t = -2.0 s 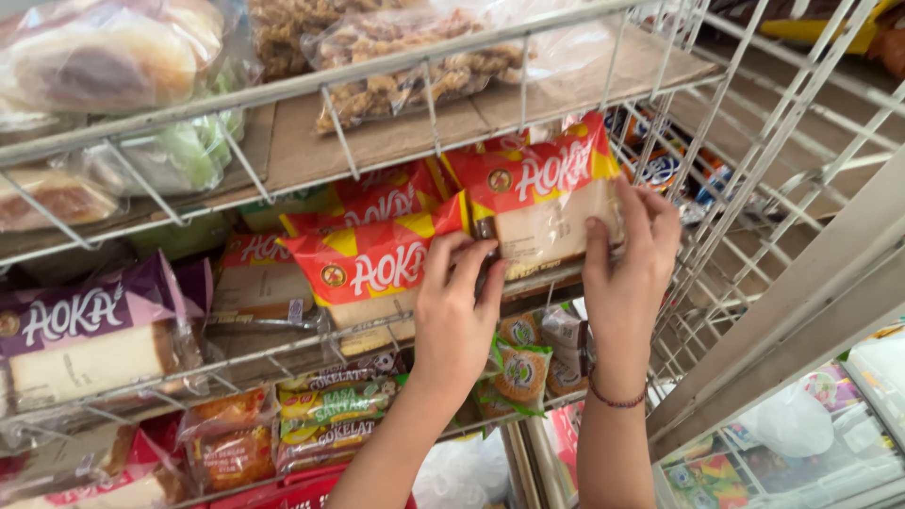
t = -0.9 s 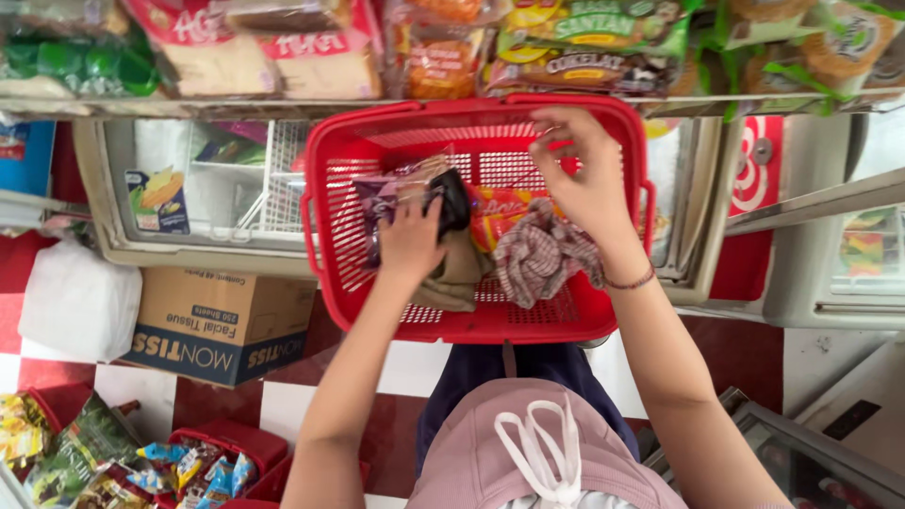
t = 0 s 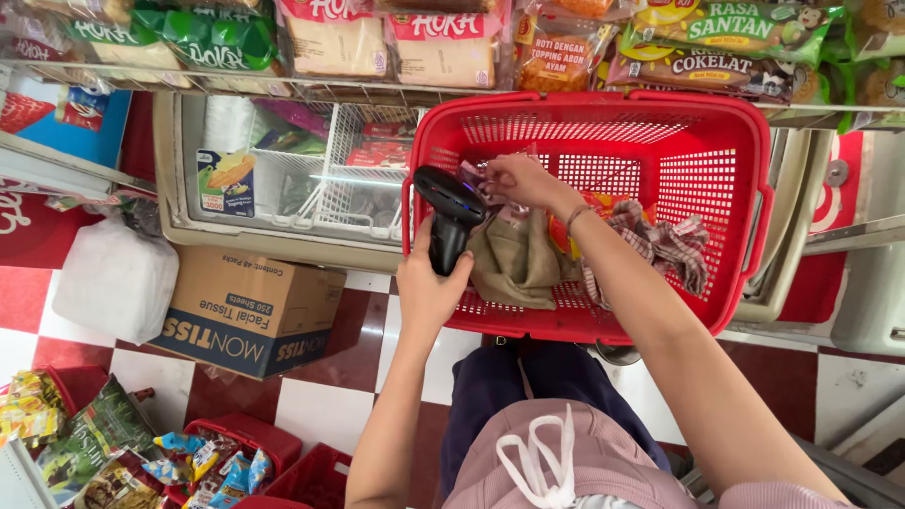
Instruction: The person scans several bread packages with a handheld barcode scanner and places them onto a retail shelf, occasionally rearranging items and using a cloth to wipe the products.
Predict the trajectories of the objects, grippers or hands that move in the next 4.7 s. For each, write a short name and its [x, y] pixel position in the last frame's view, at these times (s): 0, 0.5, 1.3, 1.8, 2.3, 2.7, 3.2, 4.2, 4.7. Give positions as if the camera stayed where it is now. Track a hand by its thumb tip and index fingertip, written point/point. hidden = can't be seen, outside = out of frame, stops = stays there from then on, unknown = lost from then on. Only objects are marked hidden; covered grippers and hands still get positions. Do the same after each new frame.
black handheld barcode scanner: [450, 212] [480, 179] [494, 187] stops
purple Aoka bread package: [488, 184] [586, 158] [604, 200] [635, 210] [679, 219] [646, 235] [653, 272] [694, 237] [775, 276]
olive green cloth: [516, 259] [516, 259] [516, 259] [516, 259] [510, 249] [576, 210] [634, 247] [620, 326] [850, 395]
left hand: [467, 253]/[431, 214] [481, 232]/[455, 179] [582, 249]/[557, 185] [571, 286]/[589, 246] [527, 250]/[537, 237] [553, 224]/[541, 184] [621, 281]/[612, 238] [574, 296]/[533, 272] [683, 334]/[684, 300]
right hand: [488, 191]/[491, 179] [629, 144]/[636, 138] [656, 202]/[645, 200] [659, 223]/[665, 206] [701, 225]/[706, 207] [659, 238]/[653, 209] [668, 248]/[639, 231] [773, 220]/[691, 204] [769, 349]/[723, 208]

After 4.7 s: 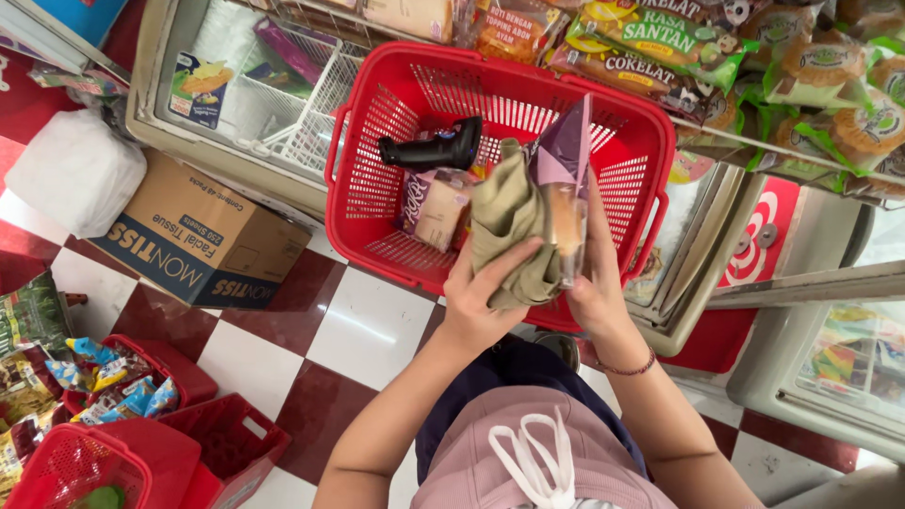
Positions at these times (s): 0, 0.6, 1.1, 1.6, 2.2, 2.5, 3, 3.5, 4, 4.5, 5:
purple Aoka bread package: [564, 195] [510, 156] [492, 147] [549, 202] [621, 197] [665, 229] [695, 251] [575, 152] [579, 164] [584, 178] [568, 162]
olive green cloth: [509, 229] [527, 222] [514, 191] [382, 134] [458, 141] [464, 151] [419, 163] stops
red and white checked cloth: [522, 256] [522, 256] [522, 256] [522, 256] [522, 256] [522, 256] [566, 244] [568, 201] [528, 162] [440, 166] [459, 210]
left hand: [535, 288]/[528, 242] [548, 295]/[537, 221] [550, 286]/[562, 224] [455, 262]/[446, 197] [461, 212]/[490, 168] [463, 240]/[488, 175] [565, 250]/[572, 213] [548, 237]/[545, 180] [526, 215]/[533, 173] [457, 223]/[455, 178] [488, 251]/[497, 243]
right hand: [575, 288]/[588, 172] [558, 278]/[543, 207] [576, 224]/[547, 191] [645, 184]/[598, 152] [728, 198]/[682, 155] [753, 244]/[723, 203] [791, 285]/[767, 245] [601, 225]/[582, 195] [571, 203]/[569, 163] [676, 207]/[633, 160] [627, 183]/[571, 156]

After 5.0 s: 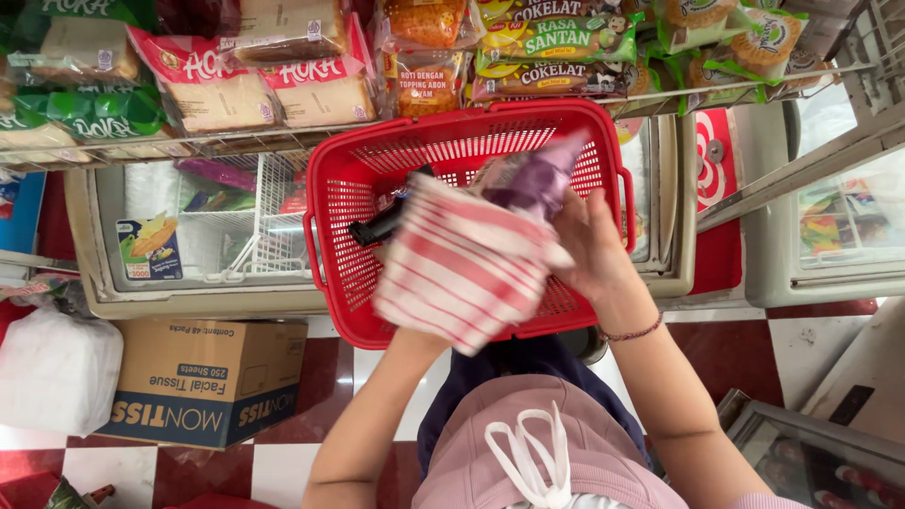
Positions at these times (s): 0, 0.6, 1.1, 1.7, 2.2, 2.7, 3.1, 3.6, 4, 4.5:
black handheld barcode scanner: [385, 219] [385, 219] [385, 219] [385, 219] [385, 219] [412, 196] [417, 186] [526, 283] [405, 218] [385, 240]
purple Aoka bread package: [537, 181] [541, 241] [544, 291] [649, 200] [549, 201] [525, 211] [534, 213] [528, 196] [536, 204] [497, 219]
red and white checked cloth: [464, 266] [514, 244] [510, 229] [523, 250] [512, 271] stops
left hand: [497, 285]/[500, 273] [512, 258]/[497, 224] [506, 243]/[493, 212] [512, 265]/[515, 244] [503, 211]/[488, 170] [407, 234]/[407, 189] [427, 226]/[395, 193] [528, 339]/[525, 305] [435, 252]/[395, 225] [420, 216]/[427, 208]
right hand: [599, 181]/[536, 173] [544, 234]/[528, 212] [568, 228]/[538, 211] [751, 195]/[705, 154] [640, 246]/[616, 182] [540, 235]/[546, 194] [543, 240]/[561, 184] [538, 229]/[552, 186] [543, 227]/[562, 175] [525, 248]/[529, 208]

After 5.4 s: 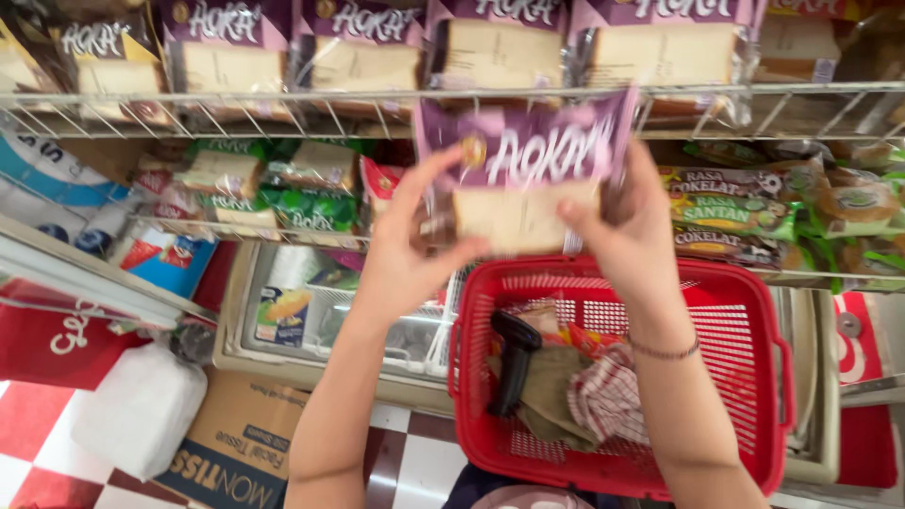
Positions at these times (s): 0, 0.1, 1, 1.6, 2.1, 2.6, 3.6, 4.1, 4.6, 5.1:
purple Aoka bread package: [523, 177] [519, 112] [505, 9] [497, 5] [489, 5] [493, 25] [487, 44] [484, 74] [493, 101] hidden
left hand: [486, 252]/[458, 161] [475, 192]/[445, 91] [459, 93]/outside [431, 87]/outside [433, 77]/outside [437, 82]/outside [437, 81]/outside [438, 89]/[431, 11] [443, 146]/[427, 102] [555, 370]/[575, 334]
right hand: [561, 204]/[596, 127] [556, 142]/[608, 61] [545, 82]/outside [545, 85]/outside [540, 80]/outside [545, 78]/outside [535, 78]/outside [525, 96]/[584, 3] unknown

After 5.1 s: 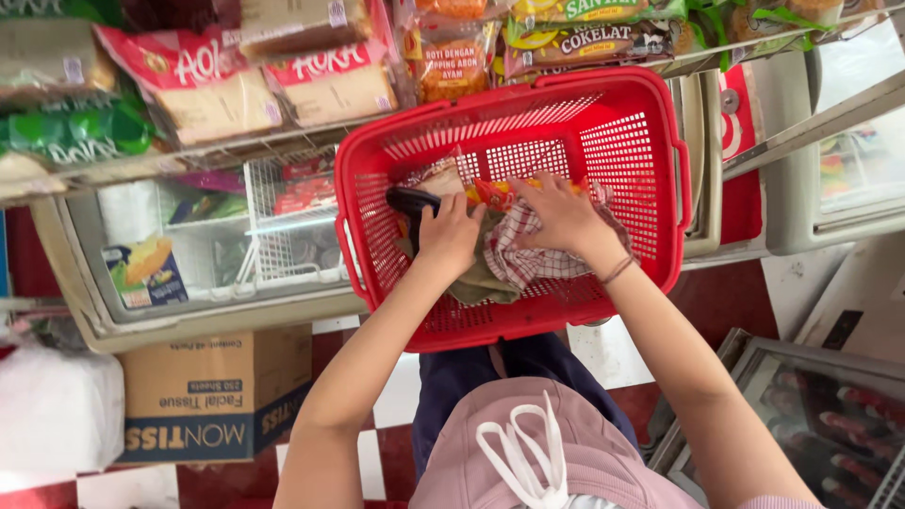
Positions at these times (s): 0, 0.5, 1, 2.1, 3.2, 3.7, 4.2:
olive green cloth: [474, 276] [474, 276] [475, 251] [455, 207] [524, 208] [571, 209] [505, 265]
red and yellow Aoka bread package: [509, 192] [494, 196] [536, 194] [562, 211] [630, 247] [658, 189] [687, 193]
left hand: [470, 244]/[482, 201] [457, 244]/[474, 208] [465, 258]/[457, 223] [497, 223]/[432, 191] [630, 271]/[611, 211] [640, 288]/[633, 237] [534, 304]/[522, 289]
right hand: [519, 243]/[512, 178] [503, 206]/[493, 182] [455, 173]/[462, 175] [584, 163]/[566, 155] [618, 218]/[578, 195] [630, 203]/[576, 183] [745, 152]/[672, 113]

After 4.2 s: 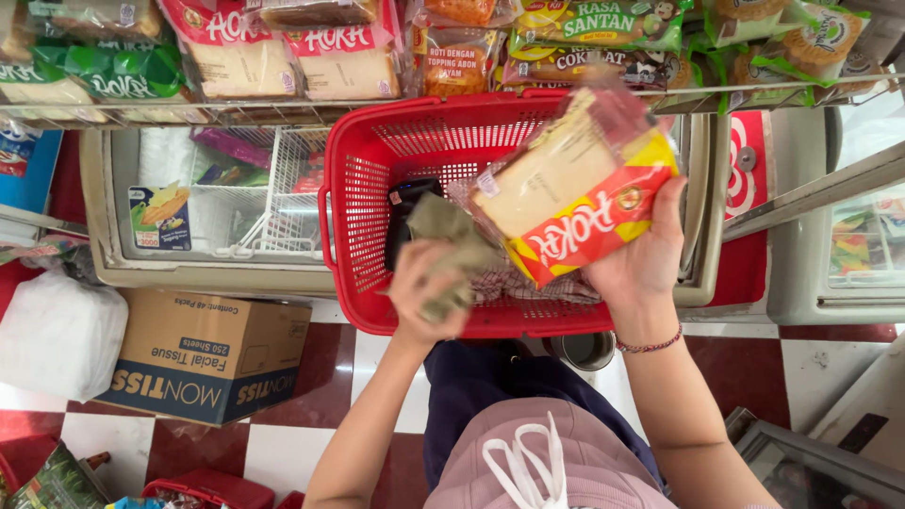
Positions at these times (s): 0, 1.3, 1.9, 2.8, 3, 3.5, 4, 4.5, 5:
olive green cloth: [450, 254] [495, 183] [582, 245] [515, 169] [478, 190] stops
red and white checked cloth: [530, 287] [530, 287] [530, 287] [530, 287] [526, 265] [503, 232] [534, 253] [505, 280] [451, 266]
red and yellow Aoka bread package: [577, 187] [573, 236] [556, 173] [676, 232] [666, 233] [647, 226] [514, 183] [558, 211] [572, 222]
left hand: [472, 298]/[460, 278] [541, 257]/[532, 209] [571, 299]/[577, 269] [508, 220]/[491, 195] [490, 286]/[457, 252] [478, 248]/[472, 198] [568, 304]/[571, 236] [531, 309]/[519, 285] [504, 301]/[479, 266]
right hand: [672, 176]/[616, 135] [582, 230]/[536, 208] [637, 196]/[598, 171] [767, 224]/[719, 189] [753, 227]/[706, 193] [707, 222]/[674, 199] [577, 240]/[540, 225] [622, 225]/[574, 230] [665, 222]/[610, 188]

